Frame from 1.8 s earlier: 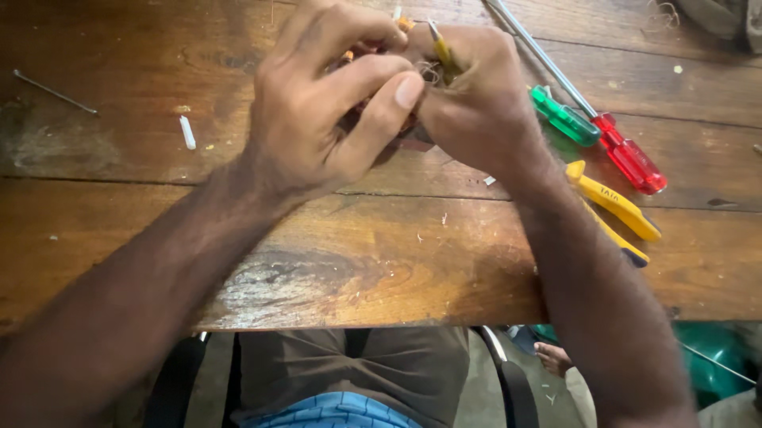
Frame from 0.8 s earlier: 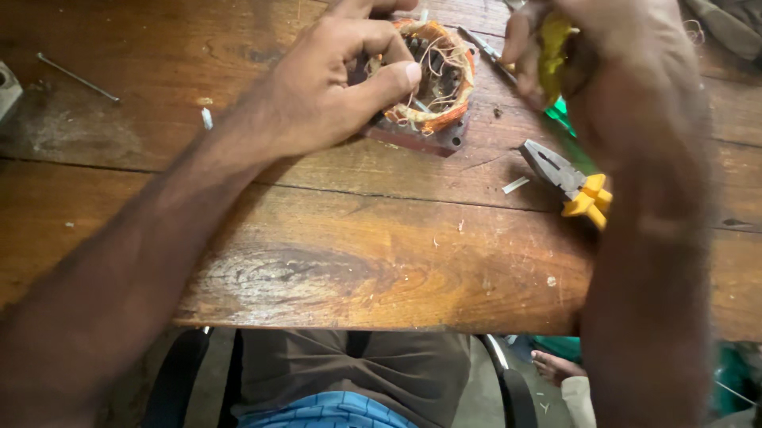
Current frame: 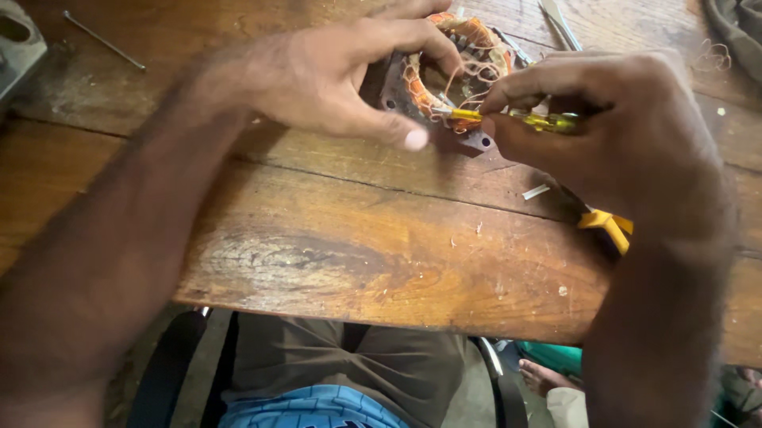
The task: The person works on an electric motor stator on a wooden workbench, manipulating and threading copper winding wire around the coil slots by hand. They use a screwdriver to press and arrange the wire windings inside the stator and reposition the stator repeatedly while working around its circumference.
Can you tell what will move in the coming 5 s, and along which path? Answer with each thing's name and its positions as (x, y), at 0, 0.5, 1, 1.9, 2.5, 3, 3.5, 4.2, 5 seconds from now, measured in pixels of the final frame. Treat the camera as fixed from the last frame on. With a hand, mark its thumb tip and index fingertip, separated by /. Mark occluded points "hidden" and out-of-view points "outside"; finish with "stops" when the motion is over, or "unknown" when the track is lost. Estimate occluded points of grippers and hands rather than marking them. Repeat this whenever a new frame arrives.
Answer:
yellow tester screwdriver: (519, 120) (516, 110) (485, 106) (496, 80) (492, 82) (481, 79) (472, 78) (500, 71) (478, 72)
thin pale winding thread: (472, 74) (467, 72) (468, 63) (459, 70) (455, 75) (442, 76) (437, 71) (448, 74) (438, 73)
right hand: (504, 132)/(501, 103) (490, 116)/(489, 108) (491, 105)/(485, 99) outside/(502, 25) outside/(512, 12) outside/(487, 15) (485, 6)/outside outside (493, 6)/outside

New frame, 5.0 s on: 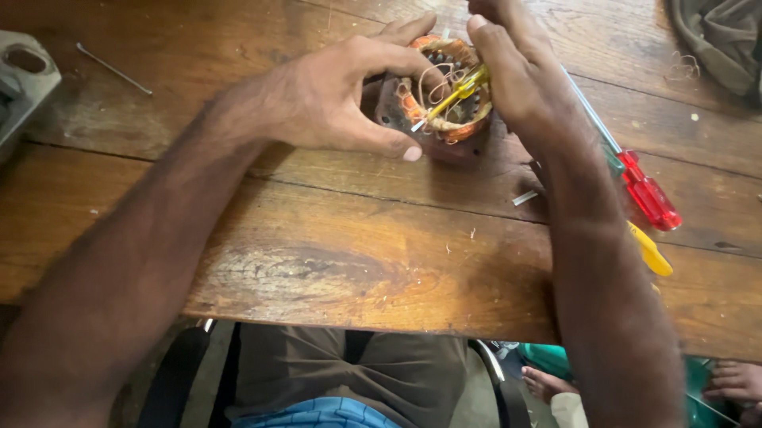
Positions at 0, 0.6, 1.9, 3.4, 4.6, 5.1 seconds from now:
motor stator with copper windings: (438, 95) (434, 97) (434, 95) (429, 92) stops
yellow tester screwdriver: (469, 83) (469, 69) (539, 83) (566, 53) (467, 92) (475, 87)
thin pale winding thread: (433, 86) (434, 94) (446, 83) (451, 93) (450, 78) (459, 75)
left hand: (408, 163)/(439, 85) (416, 75)/(436, 72) (420, 74)/(429, 74) (417, 126)/(414, 113) (426, 104)/(414, 75) (398, 153)/(388, 145)
right hand: (480, 25)/outside outside/(503, 36) (546, 45)/(543, 36) (520, 68)/(523, 36) (427, 85)/(440, 75) (424, 82)/(442, 80)

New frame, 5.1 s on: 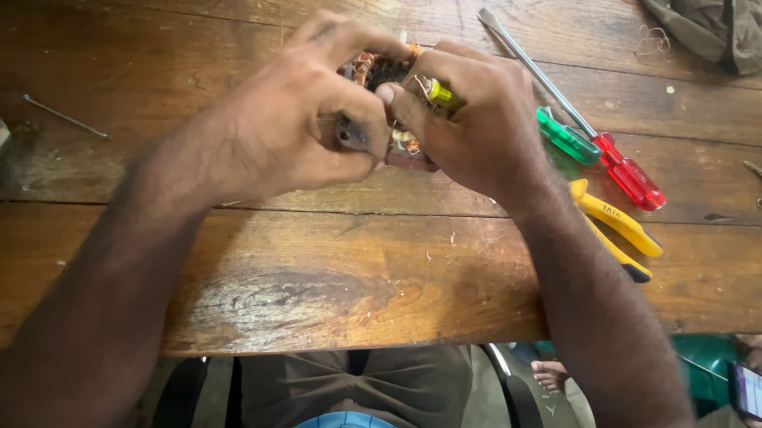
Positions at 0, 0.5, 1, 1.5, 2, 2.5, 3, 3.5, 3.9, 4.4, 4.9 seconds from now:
yellow tester screwdriver: (442, 94) (438, 106) (431, 105) (428, 99) (452, 98) (501, 45) (527, 60) (465, 61) (438, 59) (434, 67) (446, 65)
thin pale winding thread: (421, 86) (417, 102) (417, 101) (415, 96) (444, 74) (416, 108) (416, 108) (424, 91) (418, 125) (417, 106) (417, 103)
left hand: (372, 169)/(360, 163) (373, 161)/(348, 150) (377, 166)/(386, 110) (376, 178)/(385, 115) (378, 174)/(374, 120) (380, 169)/(368, 118) (392, 167)/(372, 121) (404, 142)/(400, 103) (377, 98)/(401, 91) (380, 101)/(398, 98) (373, 103)/(395, 101)
right hand: (390, 94)/(408, 90) (386, 97)/(411, 91) (369, 102)/(403, 95) (381, 92)/(406, 91) (408, 84)/(424, 82) (474, 53)/(497, 53) (561, 47)/(576, 11) (451, 67)/(519, 20) (429, 80)/(503, 7) (443, 72)/(506, 8) (454, 63)/outside

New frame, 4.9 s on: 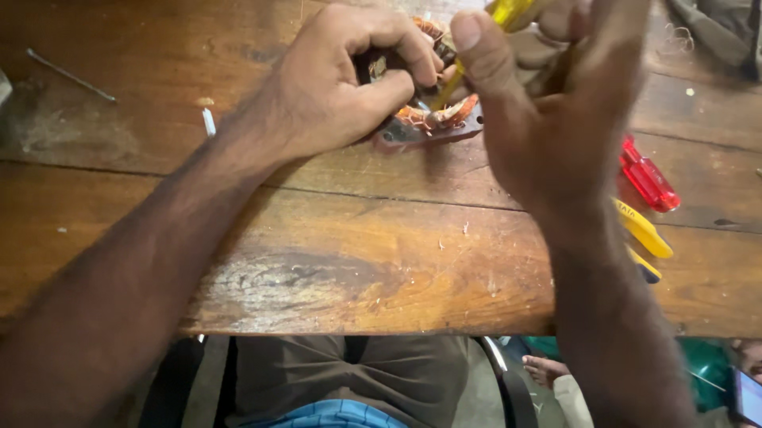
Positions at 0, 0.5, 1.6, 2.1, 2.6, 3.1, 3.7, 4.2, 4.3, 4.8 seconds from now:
yellow tester screwdriver: (481, 43) (494, 40) (491, 53) (479, 55) (500, 48) (508, 56) (497, 79) (505, 88) (509, 91) (499, 73)
thin pale winding thread: (445, 82) (445, 80) (442, 85) (445, 104) (450, 84) (452, 80) (450, 98) (452, 93) (452, 89) (447, 88)
left hand: (397, 81)/(421, 80) (399, 83)/(420, 82) (397, 83)/(417, 86) (397, 85)/(415, 87) (397, 84)/(413, 88) (399, 81)/(426, 95) (400, 116)/(432, 99) (384, 114)/(428, 94) (386, 115)/(429, 94) (389, 125)/(422, 101)
right hand: (488, 41)/outside (505, 48)/outside (494, 36)/outside (502, 52)/outside (508, 34)/outside (504, 29)/(563, 2) (514, 27)/(565, 27) (523, 10)/(552, 36) (543, 4)/(562, 37) (523, 2)/(541, 23)

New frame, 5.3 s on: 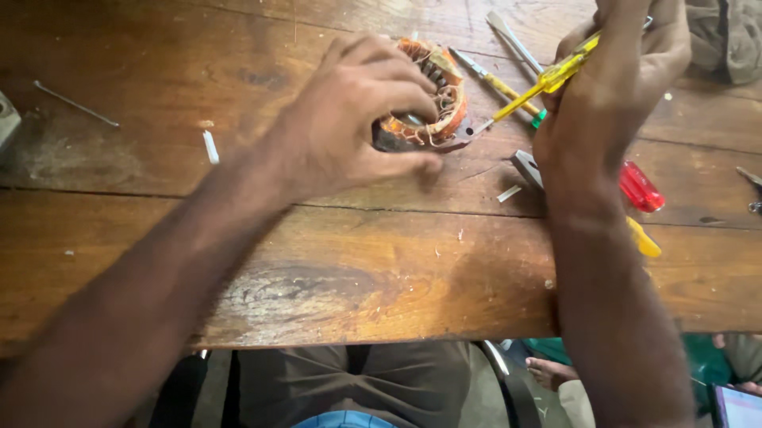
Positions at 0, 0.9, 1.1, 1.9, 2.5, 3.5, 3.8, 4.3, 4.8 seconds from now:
motor stator with copper windings: (414, 95) (416, 103) (416, 101) (419, 102) (423, 99) (407, 109) (405, 104) (411, 108) (413, 106)
yellow tester screwdriver: (555, 76) (523, 59) (484, 76) (465, 65) (461, 73) (473, 81) (458, 78) (511, 60) (486, 108)
thin pale winding thread: (445, 105) (434, 89) (446, 89) (453, 92) hidden (460, 61) (452, 67) (444, 65) (464, 76)
left hand: (438, 164)/(429, 117) (423, 69)/(418, 78) (434, 68)/(425, 70) (456, 77)/(442, 74) (444, 69)/(441, 83) (437, 118)/(422, 87) (435, 86)/(415, 99) (429, 55)/(430, 68) (443, 85)/(439, 74)
right hand: outside/(611, 16) (455, 71)/(472, 35) (415, 115)/(441, 27) (427, 96)/(433, 48) (434, 84)/(427, 57) (418, 68)/(434, 86) (407, 75)/(424, 82) (466, 36)/(461, 55) (439, 117)/(428, 113)

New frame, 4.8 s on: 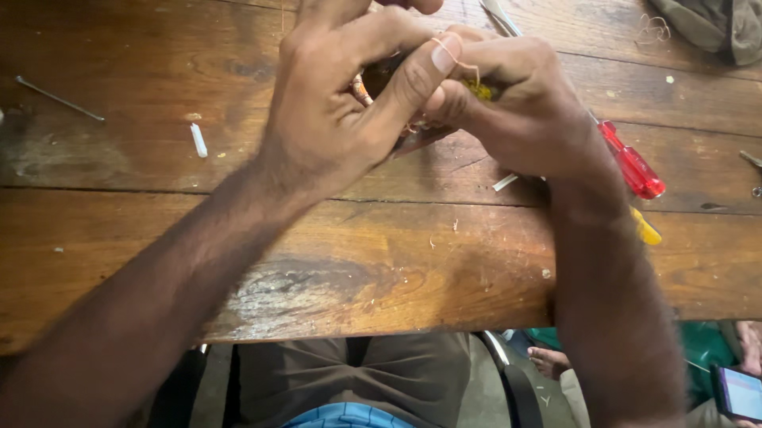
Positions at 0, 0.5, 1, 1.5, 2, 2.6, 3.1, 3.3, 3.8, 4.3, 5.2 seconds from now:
motor stator with copper windings: (402, 90) (403, 92) (402, 74) (398, 74) (402, 67) (399, 75) (399, 77) (400, 77) (398, 69) stops
yellow tester screwdriver: (479, 90) hidden hidden hidden (495, 82) (464, 78) (501, 66) (502, 63) (515, 40) (469, 48) (466, 57)
thin pale winding thread: (455, 57) (462, 56) (435, 80) (414, 112) (447, 39) (413, 52) (412, 47) (394, 49) (417, 63) (424, 48) (415, 56)
left hand: (432, 67)/(428, 56) (413, 146)/(410, 102) (415, 124)/(398, 89) (419, 128)/(397, 99) (415, 107)/(391, 98) (393, 67)/(379, 69) (390, 67)/(370, 82) (385, 61)/(367, 69) (396, 81)/(386, 83) (404, 138)/(399, 89) (414, 141)/(401, 95)
right hand: (429, 101)/(419, 98) (438, 74)/(443, 112) (438, 95)/(454, 136) (431, 140)/(441, 161) (508, 5)/(486, 47) (483, 26)/(450, 38) (519, 10)/(517, 36) (530, 26)/(518, 34) outside (505, 20)/outside (492, 30)/outside

